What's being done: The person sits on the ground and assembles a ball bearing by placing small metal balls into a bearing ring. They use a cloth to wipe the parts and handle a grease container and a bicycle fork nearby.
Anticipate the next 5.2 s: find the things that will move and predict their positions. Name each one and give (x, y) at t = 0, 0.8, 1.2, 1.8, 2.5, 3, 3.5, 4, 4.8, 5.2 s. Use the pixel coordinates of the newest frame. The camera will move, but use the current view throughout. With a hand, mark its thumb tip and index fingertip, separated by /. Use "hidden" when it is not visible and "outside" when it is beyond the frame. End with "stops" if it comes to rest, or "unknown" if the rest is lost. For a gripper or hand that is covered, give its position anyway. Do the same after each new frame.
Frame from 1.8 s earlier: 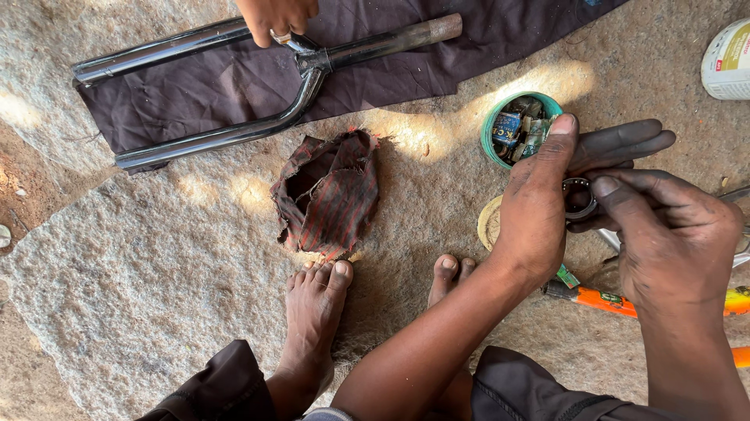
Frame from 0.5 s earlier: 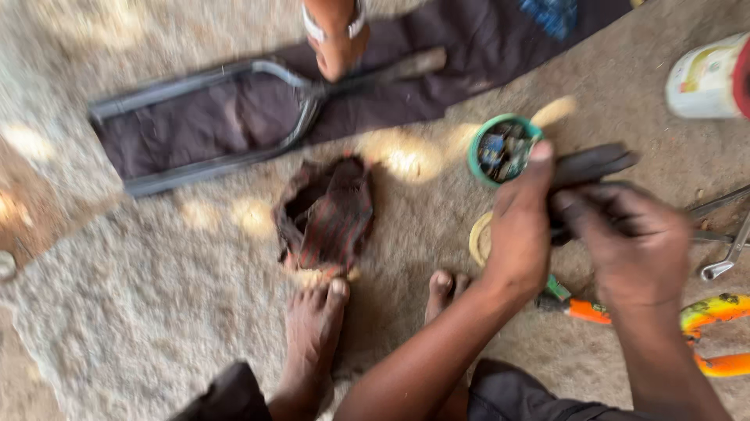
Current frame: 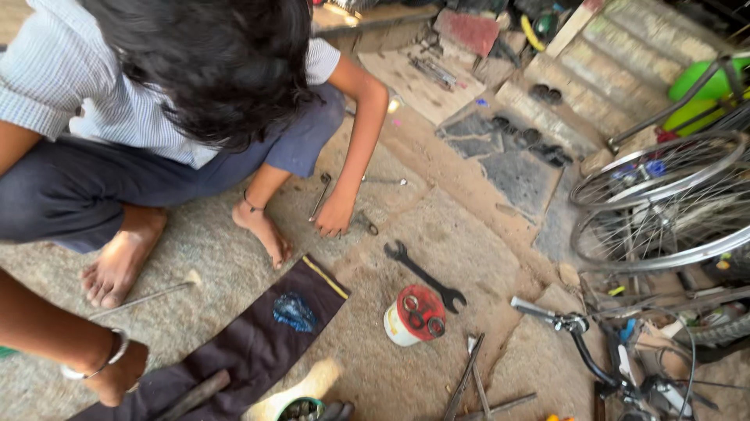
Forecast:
right hand: (356, 418)/(352, 406) outside outside/(394, 418) outside outside/(385, 419) outside outside outside outside/(392, 416) outside/(391, 415)

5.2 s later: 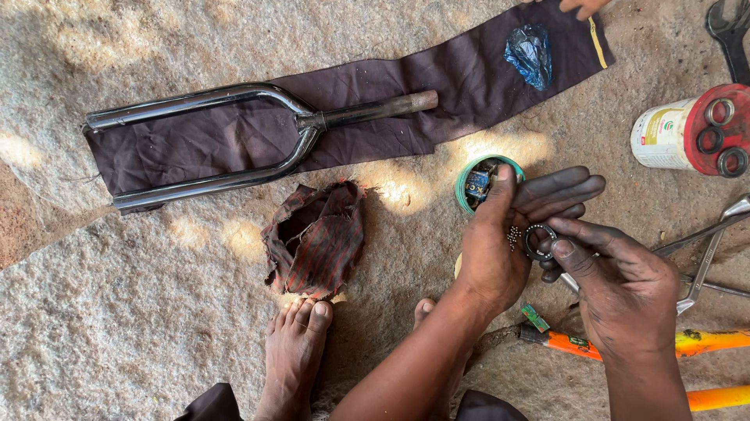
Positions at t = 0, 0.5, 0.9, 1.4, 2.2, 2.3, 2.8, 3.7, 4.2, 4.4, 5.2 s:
metal bearing ring: (540, 242) (537, 244) (532, 243) (529, 240) (523, 236) (523, 234) (532, 235) (532, 234) (533, 236) (534, 239) (521, 244)
left hand: (496, 166)/(580, 174) (510, 174)/(587, 187) (502, 168)/(583, 178) (497, 167)/(580, 178) (494, 164)/(573, 172) (494, 163)/(574, 170) (492, 166)/(574, 170) (495, 169)/(575, 171) (500, 166)/(578, 173) (504, 165)/(584, 173) (494, 163)/(576, 182)
right hand: (563, 253)/(565, 225) (554, 254)/(557, 227) (547, 255)/(558, 230) (545, 256)/(556, 231) (538, 258)/(550, 229) (541, 257)/(552, 227) (535, 240)/(549, 216) (530, 240)/(546, 216) (536, 233)/(547, 216) (536, 236)/(550, 218) (547, 254)/(541, 223)

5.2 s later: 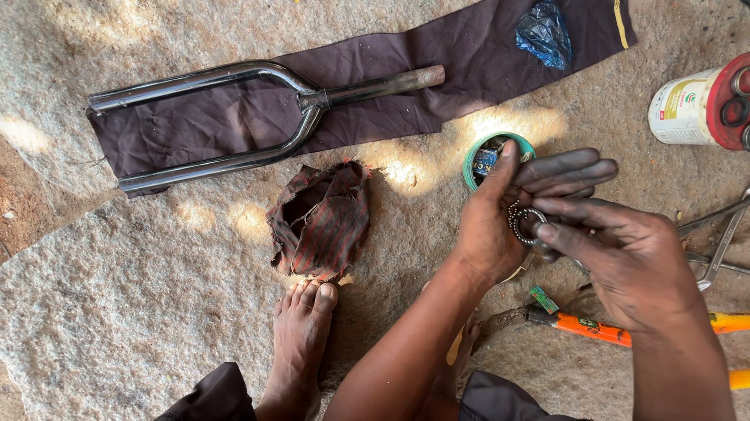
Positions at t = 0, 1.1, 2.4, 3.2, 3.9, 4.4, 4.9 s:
metal bearing ring: (530, 226) (529, 219) (529, 219) (525, 228) (525, 228) (521, 219) (470, 213)
bunch of small steel balls: (513, 214) (512, 217) (511, 213) (504, 214) (507, 214) (504, 212) (453, 202)
left hand: (502, 142)/(589, 161) (503, 146)/(578, 160) (499, 146)/(578, 151) (487, 147)/(569, 152) (491, 142)/(575, 152) (484, 143)/(563, 147) (427, 147)/(490, 143)
right hand: (556, 235)/(551, 204) (530, 223)/(535, 199) (525, 226)/(532, 197) (557, 234)/(547, 210) (548, 238)/(544, 207) (539, 225)/(538, 200) (485, 215)/(482, 196)

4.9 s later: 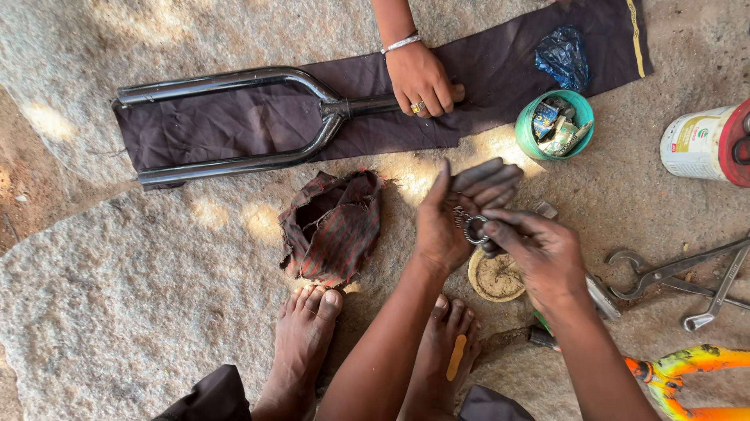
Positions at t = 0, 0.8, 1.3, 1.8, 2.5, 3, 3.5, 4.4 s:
metal bearing ring: (477, 229) (511, 240) (516, 238) (516, 236) (516, 244) (514, 237) stops
bunch of small steel balls: (461, 218) (496, 231) (501, 227) stops
left hand: (439, 161)/(500, 162) (491, 168)/(561, 180) (492, 166)/(562, 174) (486, 167)/(558, 175) (475, 173)/(548, 177) (470, 165)/(559, 173) (455, 167)/(557, 173) (460, 167)/(567, 175)
right hand: (491, 232)/(490, 213) (517, 245)/(519, 222) (510, 243)/(515, 218) (511, 241)/(515, 219) (519, 239)/(517, 222) (509, 240)/(512, 215) (507, 245)/(512, 214) (513, 242)/(516, 216)

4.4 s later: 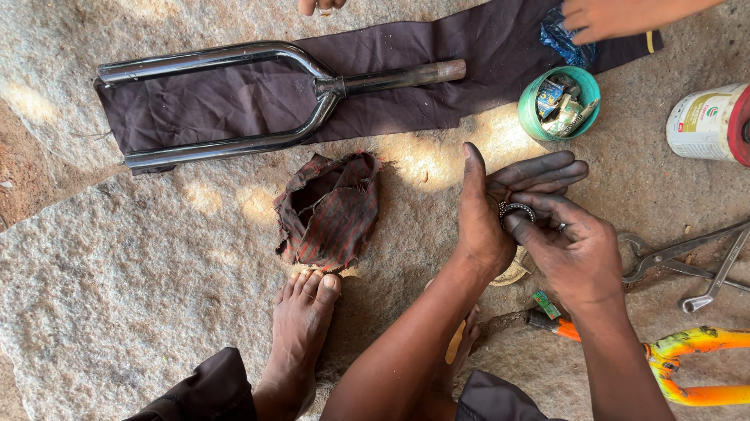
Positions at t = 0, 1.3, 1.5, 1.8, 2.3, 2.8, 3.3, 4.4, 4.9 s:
metal bearing ring: (517, 219) (521, 219) (522, 218) (524, 219) (524, 221) (527, 217) (528, 222) (537, 219) hidden
left hand: (460, 149)/(569, 157) (457, 145)/(573, 156) (459, 146)/(575, 154) (463, 146)/(579, 158) (465, 146)/(577, 158) (466, 144)/(583, 158) (486, 142)/(595, 166) (486, 158)/(569, 174) unknown
right hand: (513, 226)/(516, 200) (517, 223)/(521, 198) (517, 225)/(522, 199) (524, 215)/(525, 197) (533, 217)/(530, 197) (552, 237)/(555, 202) (554, 227)/(550, 202) (541, 228)/(548, 207) (307, 68)/(275, 70)

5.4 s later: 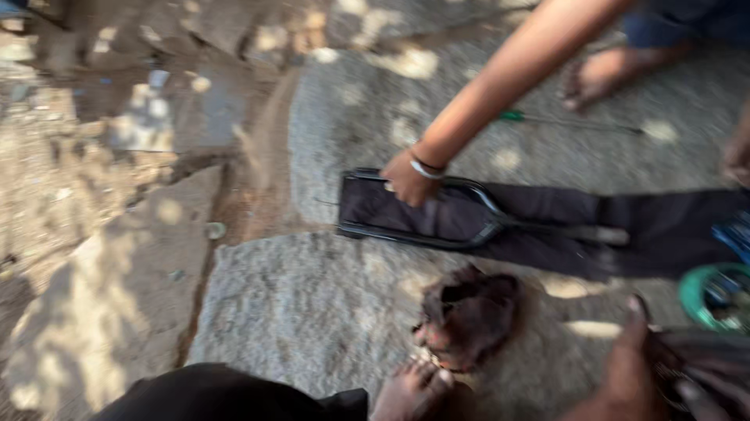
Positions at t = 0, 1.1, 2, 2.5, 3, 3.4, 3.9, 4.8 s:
metal bearing ring: hidden (658, 405) (663, 411) (675, 410) (696, 409) (694, 414) (676, 399) outside
bunch of small steel balls: hidden (648, 375) (655, 380) (656, 379) (660, 378) (661, 383) (642, 369) (625, 388)
left hand: (556, 286)/(621, 331) (602, 291)/outside (591, 289)/outside (578, 286)/(742, 347) (580, 285)/(729, 335) (588, 277)/(749, 337) (576, 272)/(718, 307) (600, 301)/(696, 327)
right hand: (562, 289)/(560, 272) outside/(663, 383) outside/(669, 386) outside/(712, 400) outside/(737, 403) outside/(705, 397) outside outside

